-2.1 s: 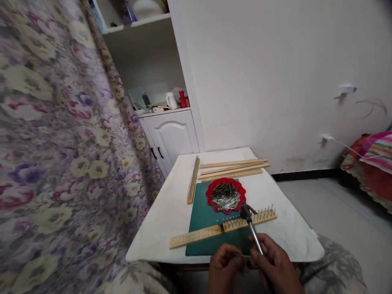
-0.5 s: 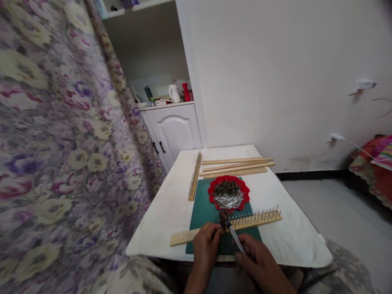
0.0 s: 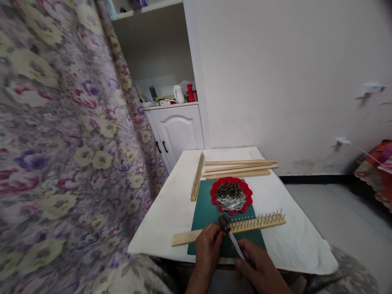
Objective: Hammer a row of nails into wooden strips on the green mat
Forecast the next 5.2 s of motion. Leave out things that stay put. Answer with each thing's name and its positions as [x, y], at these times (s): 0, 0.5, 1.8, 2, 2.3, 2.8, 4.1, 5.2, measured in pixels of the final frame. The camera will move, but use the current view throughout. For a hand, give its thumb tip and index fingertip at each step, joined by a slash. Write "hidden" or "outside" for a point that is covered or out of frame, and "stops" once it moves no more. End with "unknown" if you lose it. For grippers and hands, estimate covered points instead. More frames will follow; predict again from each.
claw hammer with chrome shaft: [236, 245] [251, 241] [269, 235] [270, 236] [268, 237] [267, 227] [258, 244] [231, 238]
metal nail: hidden hidden hidden hidden hidden [235, 195] [217, 226] [219, 226]
left hand: [219, 232]/[221, 239] [217, 228]/[221, 229] [231, 202]/[233, 205] [230, 200]/[233, 201] [232, 198]/[234, 198] [233, 199]/[237, 200] [215, 224]/[216, 229] [217, 226]/[219, 230]
right hand: [235, 259]/[232, 258] [250, 255]/[248, 252] [269, 246]/[263, 243] [268, 246]/[264, 243] [267, 246]/[263, 243] [261, 232]/[260, 232] [254, 251]/[252, 246] [229, 249]/[227, 244]

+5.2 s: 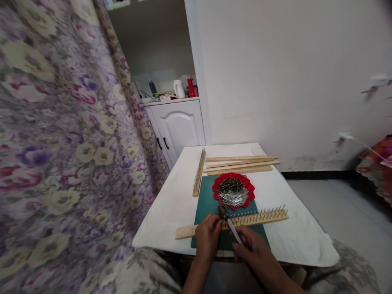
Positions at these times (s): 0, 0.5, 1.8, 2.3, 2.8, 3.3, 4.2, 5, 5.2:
claw hammer with chrome shaft: [235, 233] [232, 233] [278, 230] [278, 232] [278, 228] [280, 229] [275, 229] [269, 237] [268, 238]
metal nail: hidden hidden hidden hidden hidden hidden [260, 243] [244, 246] [228, 222]
left hand: [219, 221]/[221, 225] [218, 222]/[219, 228] [218, 230]/[219, 222] [221, 225]/[222, 217] [236, 198]/[238, 198] [236, 195]/[237, 196] [262, 245]/[258, 249] [242, 244]/[244, 248] [228, 224]/[229, 226]
right hand: [232, 243]/[230, 238] [230, 242]/[228, 238] [275, 235]/[270, 229] [275, 237]/[270, 231] [277, 236]/[274, 233] [279, 238]/[274, 235] [265, 234]/[265, 222] [263, 245]/[261, 237] [263, 246]/[259, 236]

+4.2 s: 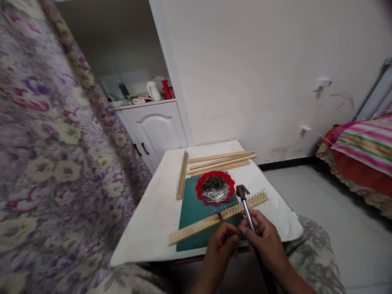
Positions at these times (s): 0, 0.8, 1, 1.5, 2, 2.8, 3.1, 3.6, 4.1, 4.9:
claw hammer with chrome shaft: [249, 219] [245, 226] [245, 228] [245, 228] [243, 228] [226, 233] [228, 233] [246, 227] [249, 220] [249, 222]
metal nail: [238, 234] [226, 240] [212, 220] [214, 218] [214, 219] [213, 221] [214, 222] hidden hidden hidden
left hand: [239, 236]/[237, 240] [224, 239]/[226, 242] [211, 222]/[213, 224] [213, 219]/[214, 222] [213, 220]/[215, 222] [211, 223]/[214, 227] [213, 222]/[215, 223] [207, 215]/[209, 215] [218, 197]/[221, 196] [217, 193]/[218, 194]
right hand: [241, 224]/[242, 214] [240, 235]/[239, 228] [240, 236]/[238, 228] [240, 237]/[239, 230] [239, 239]/[238, 233] [228, 247]/[223, 243] [229, 246]/[225, 241] [242, 236]/[240, 229] [248, 232]/[245, 228] [247, 232]/[246, 227]

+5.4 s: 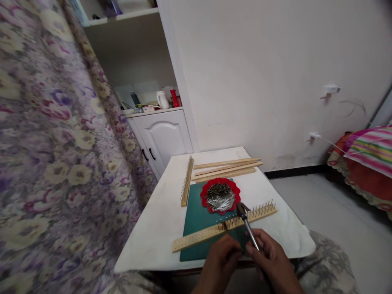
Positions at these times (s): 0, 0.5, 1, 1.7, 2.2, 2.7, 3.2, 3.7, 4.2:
claw hammer with chrome shaft: [251, 235] [253, 241] [253, 243] [255, 242] [254, 242] [227, 239] [225, 241] [230, 239] [252, 234]
metal nail: [231, 221] [242, 256] [226, 249] [215, 226] [216, 226] [215, 227] [214, 227] [215, 227] hidden
left hand: [240, 255]/[243, 261] [240, 259]/[238, 256] [223, 249]/[226, 250] [213, 225]/[215, 228] [214, 225]/[216, 228] [214, 227]/[216, 230] [212, 228]/[215, 233] [214, 228]/[216, 229] [214, 206]/[216, 207]
right hand: [246, 245]/[246, 238] [247, 249]/[247, 240] [247, 250]/[246, 243] [249, 247]/[248, 239] [248, 249]/[246, 240] [224, 247]/[221, 241] [225, 252]/[219, 245] [229, 251]/[224, 244] [249, 243]/[246, 237]

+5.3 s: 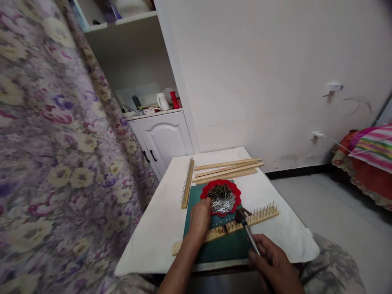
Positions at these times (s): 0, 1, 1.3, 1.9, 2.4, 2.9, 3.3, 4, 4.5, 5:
claw hammer with chrome shaft: [252, 240] [254, 242] [249, 247] [250, 246] [242, 247] [228, 248] [226, 249] [251, 241] [253, 239] [251, 242]
metal nail: hidden [244, 259] [241, 259] [215, 234] [216, 233] [217, 234] [216, 235] hidden hidden hidden
left hand: [209, 207]/[212, 210] [240, 262]/[237, 259] [231, 256]/[232, 255] [213, 234]/[217, 238] [215, 233]/[218, 236] [214, 233]/[216, 240] [213, 235]/[216, 241] [212, 211]/[215, 212] [215, 206]/[217, 208] [210, 208]/[214, 209]
right hand: [249, 249]/[246, 244] [249, 251]/[249, 243] [245, 255]/[245, 248] [245, 254]/[244, 247] [239, 259]/[237, 253] [228, 261]/[224, 254] [228, 263]/[223, 257] [249, 251]/[245, 244] [252, 250]/[248, 247] [249, 252]/[248, 250]

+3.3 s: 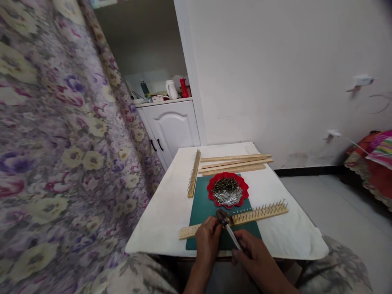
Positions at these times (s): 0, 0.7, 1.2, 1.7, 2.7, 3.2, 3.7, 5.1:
claw hammer with chrome shaft: [233, 238] [259, 233] [262, 232] [260, 234] [253, 237] [241, 234] [229, 232] [261, 232]
metal nail: hidden hidden hidden [219, 195] [217, 218] [218, 219] [217, 219] hidden
left hand: [218, 224]/[221, 229] [219, 201]/[222, 202] [220, 197]/[223, 199] [217, 198]/[220, 200] [216, 217]/[218, 221] [217, 218]/[219, 220] [216, 219]/[217, 225] [222, 198]/[224, 200]
right hand: [235, 252]/[230, 245] [257, 242]/[253, 235] [260, 241]/[256, 238] [258, 243]/[255, 241] [251, 249]/[248, 242] [238, 244]/[235, 239] [229, 242]/[224, 233] [261, 242]/[255, 236]

